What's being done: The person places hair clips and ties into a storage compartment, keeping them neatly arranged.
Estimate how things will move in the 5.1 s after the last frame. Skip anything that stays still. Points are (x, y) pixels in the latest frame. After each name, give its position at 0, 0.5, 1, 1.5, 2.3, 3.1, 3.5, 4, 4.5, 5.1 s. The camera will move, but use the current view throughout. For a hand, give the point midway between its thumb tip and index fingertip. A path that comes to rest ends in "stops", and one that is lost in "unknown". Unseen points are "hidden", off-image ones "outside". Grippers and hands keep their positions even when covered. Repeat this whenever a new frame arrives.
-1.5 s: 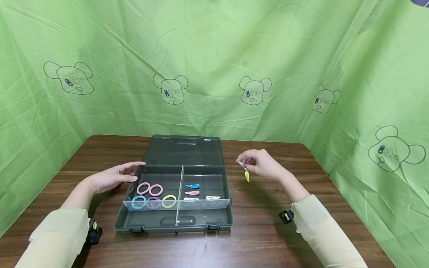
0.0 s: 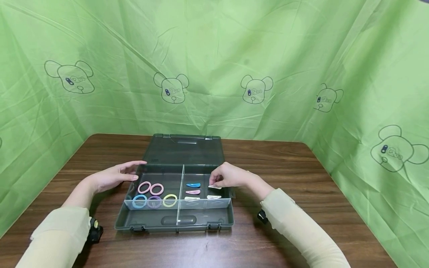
right hand: (211, 187) (209, 191) (209, 190) (209, 190) (218, 184) (240, 175) (243, 171) (244, 174) (245, 175) (250, 177)

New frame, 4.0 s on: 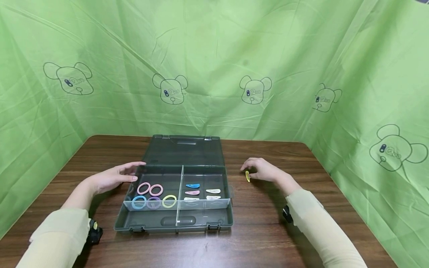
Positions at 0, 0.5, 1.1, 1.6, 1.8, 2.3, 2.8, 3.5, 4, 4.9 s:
yellow hair clip: (247, 176) (248, 176) (251, 177) (253, 179) (251, 179) (246, 177) (236, 173) (218, 172) (212, 176) (211, 185)
right hand: (244, 174) (245, 175) (250, 177) (253, 180) (252, 179) (247, 177) (237, 174) (218, 173) (212, 177) (211, 185)

